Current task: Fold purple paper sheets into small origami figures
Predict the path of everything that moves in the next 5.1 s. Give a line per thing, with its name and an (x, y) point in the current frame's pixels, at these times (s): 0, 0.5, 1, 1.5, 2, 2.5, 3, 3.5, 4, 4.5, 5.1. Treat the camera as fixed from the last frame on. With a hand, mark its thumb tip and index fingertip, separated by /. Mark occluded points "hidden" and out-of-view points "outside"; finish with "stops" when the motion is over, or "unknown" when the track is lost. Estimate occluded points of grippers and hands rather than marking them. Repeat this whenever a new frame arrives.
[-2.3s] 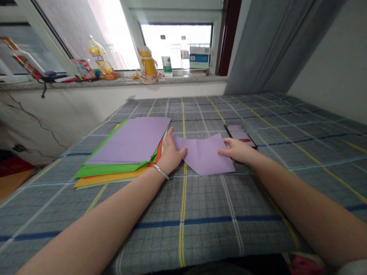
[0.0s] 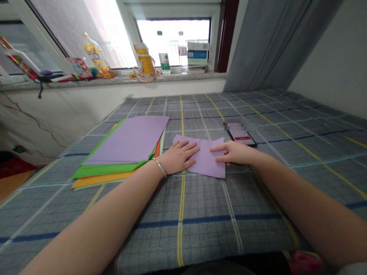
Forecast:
folded purple paper sheet: (204, 157) (203, 157) (203, 157) (199, 152) (198, 153) (196, 152) (195, 151) (197, 151) (198, 152) stops
left hand: (195, 161)/(199, 149) (193, 162)/(197, 153) (190, 166)/(197, 152) (192, 163)/(197, 150) (188, 169)/(196, 147) (192, 167)/(192, 146) (190, 171)/(192, 147) (190, 165)/(197, 151) (197, 165)/(199, 151) (197, 168)/(199, 150) (195, 170)/(198, 149)
right hand: (216, 162)/(210, 152) (223, 150)/(211, 150) (224, 157)/(210, 156) (211, 158)/(207, 161) (203, 152)/(203, 150) (202, 153)/(204, 152) (202, 153)/(207, 151) (202, 154)/(206, 150) (204, 154)/(205, 146) (200, 163)/(204, 155) (210, 159)/(217, 145)

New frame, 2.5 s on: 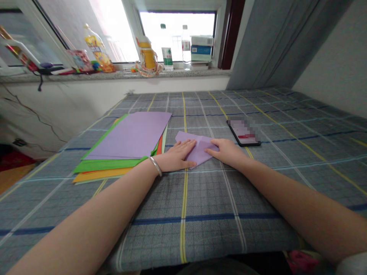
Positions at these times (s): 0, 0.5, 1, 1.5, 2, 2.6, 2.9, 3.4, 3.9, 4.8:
left hand: (196, 164)/(195, 143) (193, 168)/(195, 144) (193, 162)/(200, 149) (200, 162)/(202, 148) (201, 166)/(202, 147) (198, 167)/(201, 146) (198, 167)/(202, 146) (195, 168)/(199, 145) (193, 168)/(197, 147) (199, 160)/(197, 159)
right hand: (205, 150)/(207, 149) (205, 151)/(210, 149) (206, 151)/(210, 147) (207, 151)/(208, 144) (203, 160)/(207, 153) (214, 157)/(220, 143) (219, 154)/(227, 148) (227, 152)/(228, 150) (220, 152)/(216, 148) (214, 149)/(210, 151)

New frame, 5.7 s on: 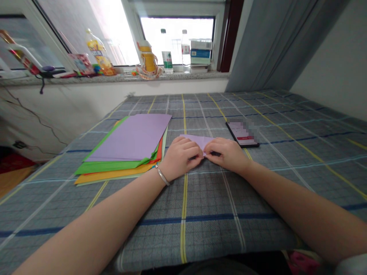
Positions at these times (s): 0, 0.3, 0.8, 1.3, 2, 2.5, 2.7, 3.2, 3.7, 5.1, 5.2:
folded purple paper sheet: (202, 144) (202, 144) (203, 142) (204, 143) (204, 136) (204, 129) (210, 131) (210, 118) (181, 121) (199, 138) (199, 138)
left hand: (203, 156)/(200, 158) (203, 157)/(199, 159) (203, 156)/(203, 157) (197, 151)/(197, 150) (186, 139)/(185, 142) (184, 135)/(182, 137) (198, 145)/(197, 146) (206, 155)/(211, 150) (202, 147)/(218, 137) (204, 145)/(205, 145) (204, 146)/(205, 145)
right hand: (206, 154)/(207, 157) (206, 155)/(207, 157) (206, 154)/(207, 158) (214, 148)/(213, 150) (227, 139)/(228, 141) (227, 134)/(232, 136) (209, 139)/(207, 142) (209, 143)/(210, 142) (210, 142)/(209, 146) (214, 145)/(212, 146) (215, 146)/(212, 147)

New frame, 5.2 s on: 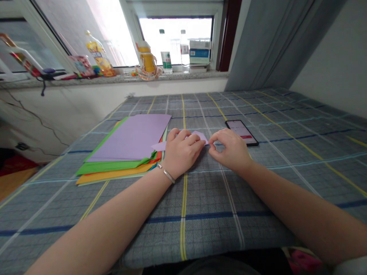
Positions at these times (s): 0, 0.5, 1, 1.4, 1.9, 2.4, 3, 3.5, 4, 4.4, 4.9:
folded purple paper sheet: (198, 137) (203, 140) (203, 147) (204, 154) (204, 156) (202, 156) (203, 156) (203, 153) stops
left hand: (203, 145)/(204, 144) (197, 137)/(202, 133) (190, 140)/(190, 132) (191, 147)/(194, 142) (196, 151)/(199, 146) (200, 159)/(204, 153) (201, 163)/(206, 150) (204, 167)/(206, 151) (202, 169)/(204, 154) (201, 166)/(205, 156) (199, 169)/(202, 161)
right hand: (213, 144)/(211, 146) (214, 140)/(210, 139) (216, 138)/(215, 131) (217, 146)/(212, 142) (215, 149)/(208, 146) (208, 166)/(203, 158) (209, 170)/(204, 159) (208, 168)/(205, 158) (210, 167)/(206, 160) (211, 162)/(208, 163) (212, 166)/(208, 164)

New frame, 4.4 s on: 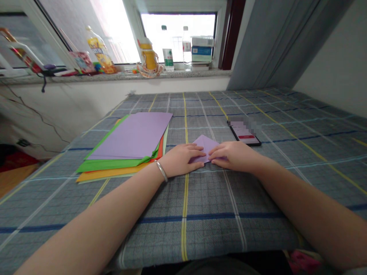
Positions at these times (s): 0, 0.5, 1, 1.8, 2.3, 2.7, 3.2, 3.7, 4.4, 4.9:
folded purple paper sheet: (206, 150) (206, 151) (206, 149) (205, 151) (205, 152) (204, 152) (206, 152) (211, 152) stops
left hand: (203, 166)/(207, 156) (201, 169)/(204, 160) (200, 165)/(204, 162) (199, 160)/(201, 156) (197, 151)/(195, 151) (197, 150)/(195, 149) (198, 149)/(201, 147) (206, 161)/(214, 150) (208, 160)/(213, 148) (207, 157)/(210, 142)
right hand: (213, 162)/(210, 163) (214, 166)/(210, 164) (214, 159)/(215, 161) (212, 158)/(212, 155) (211, 149)/(213, 149) (210, 148)/(211, 147) (210, 148)/(213, 147) (227, 145)/(225, 140) (230, 148)/(227, 142) (234, 155)/(242, 156)

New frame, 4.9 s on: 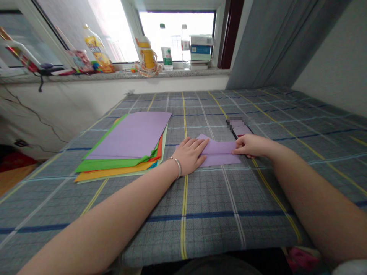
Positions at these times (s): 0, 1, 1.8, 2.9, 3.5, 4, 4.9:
left hand: (206, 156)/(209, 141) (202, 150)/(206, 141) (207, 153)/(206, 142) (194, 154)/(194, 140) (183, 155)/(186, 142) (176, 155)/(186, 144) (198, 152)/(199, 141)
right hand: (233, 154)/(241, 154) (210, 146)/(213, 145) (208, 150)/(211, 145) (219, 153)/(226, 147) (229, 154)/(239, 155) (233, 153)/(241, 154) (223, 149)/(234, 152)

